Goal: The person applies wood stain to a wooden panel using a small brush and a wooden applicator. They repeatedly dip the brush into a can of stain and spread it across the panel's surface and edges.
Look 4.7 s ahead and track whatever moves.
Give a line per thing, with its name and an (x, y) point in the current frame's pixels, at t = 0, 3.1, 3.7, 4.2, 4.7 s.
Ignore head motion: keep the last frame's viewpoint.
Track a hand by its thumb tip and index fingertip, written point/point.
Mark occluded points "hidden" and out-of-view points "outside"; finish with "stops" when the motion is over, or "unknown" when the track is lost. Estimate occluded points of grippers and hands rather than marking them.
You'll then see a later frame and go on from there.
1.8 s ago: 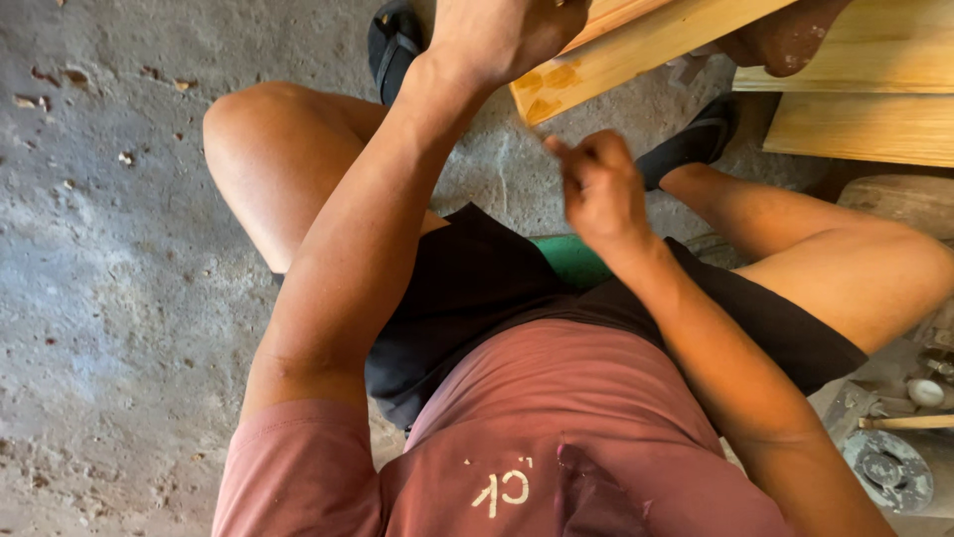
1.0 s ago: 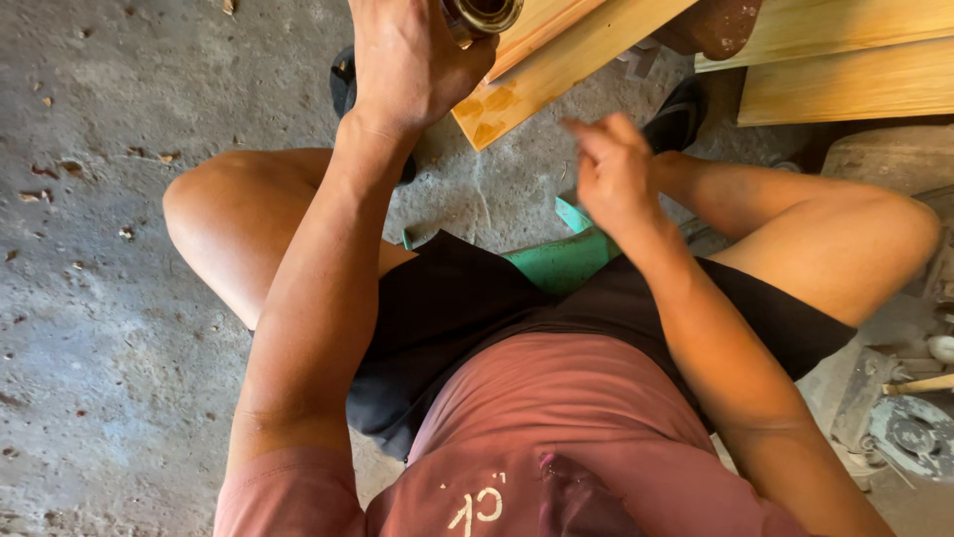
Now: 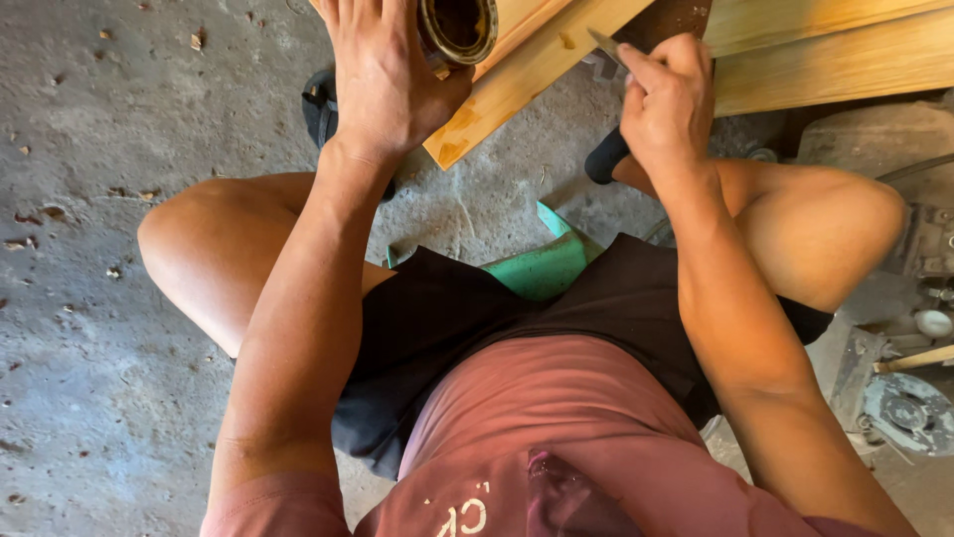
small open metal can of stain: (458, 27) hidden hidden hidden (489, 31)
small flat stain applicator: (605, 45) (598, 48) (581, 47) (578, 51) (640, 18)
framed wooden panel with stain patches: (514, 52) hidden hidden hidden (530, 16)
right hand: (638, 76)/(621, 46) (623, 81)/(609, 58) (616, 79)/(597, 52) (611, 87)/(592, 56) (661, 48)/(654, 28)

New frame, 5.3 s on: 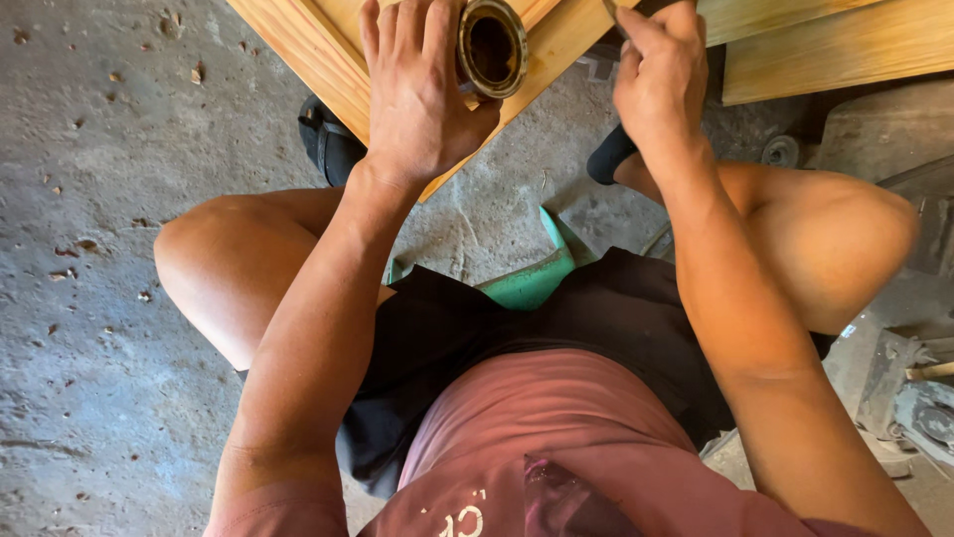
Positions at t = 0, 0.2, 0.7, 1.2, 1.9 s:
small flat stain applicator: (613, 12) (566, 54) (638, 31) (654, 32) (602, 50)
right hand: (631, 48)/(620, 18) (604, 80)/(587, 54) (658, 50)/(646, 26) (672, 57)/(665, 30) (629, 82)/(623, 58)

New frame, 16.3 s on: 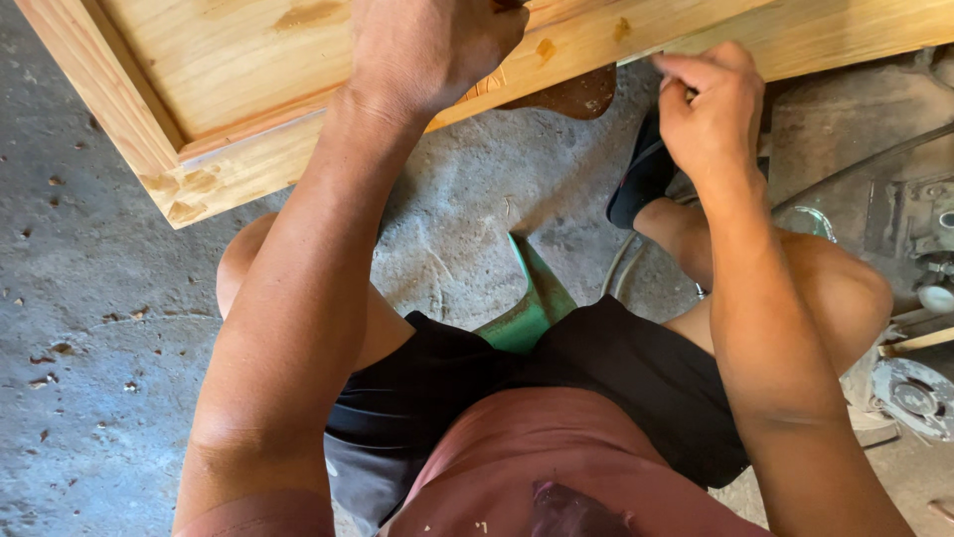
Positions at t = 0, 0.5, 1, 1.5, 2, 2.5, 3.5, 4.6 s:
small flat stain applicator: (641, 57) (646, 56) outside outside outside outside outside outside
right hand: (670, 82)/(656, 60) (676, 78)/(662, 53) (818, 47)/(803, 16) (815, 1)/outside (766, 26)/outside (753, 33)/outside outside outside

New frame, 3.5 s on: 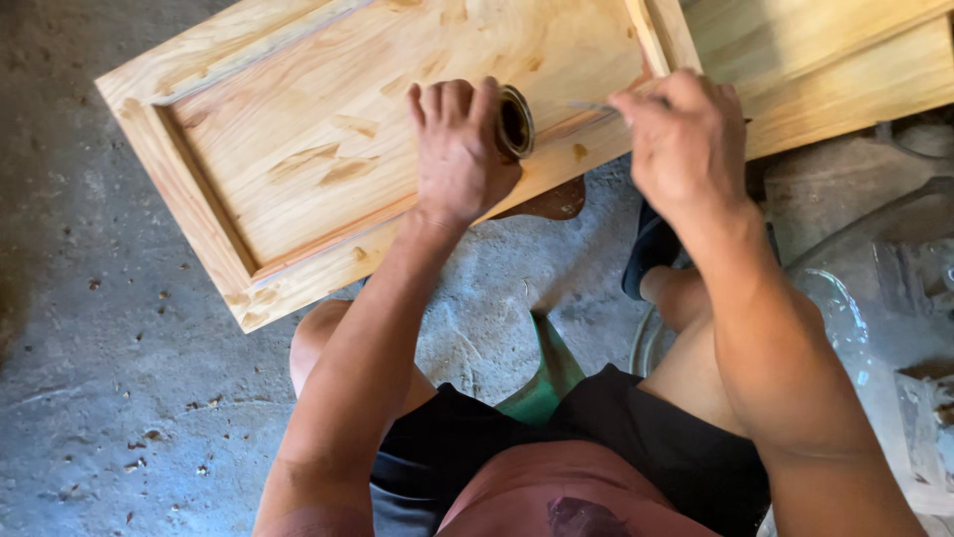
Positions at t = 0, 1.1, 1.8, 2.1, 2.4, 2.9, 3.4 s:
small open metal can of stain: (511, 122) (459, 100) (453, 101) (452, 100) (450, 101) (445, 101) (438, 104)
small flat stain applicator: (593, 104) (600, 24) (562, 36) (563, 32) (547, 13) (538, 10) (507, 62)
framed wooden panel with stain patches: (405, 107) (371, 121) (386, 110) (388, 108) (389, 112) stops
left hand: (506, 149)/(492, 82) (458, 130)/(418, 70) (463, 127)/(417, 72) (461, 129)/(414, 72) (460, 131)/(412, 74) (452, 132)/(408, 76) (446, 133)/(401, 79)
right hand: (638, 108)/(623, 104) (625, 41)/(611, 16) (601, 64)/(589, 45) (597, 54)/(585, 33) (572, 45)/(561, 19) (556, 41)/(544, 23) (546, 75)/(534, 54)

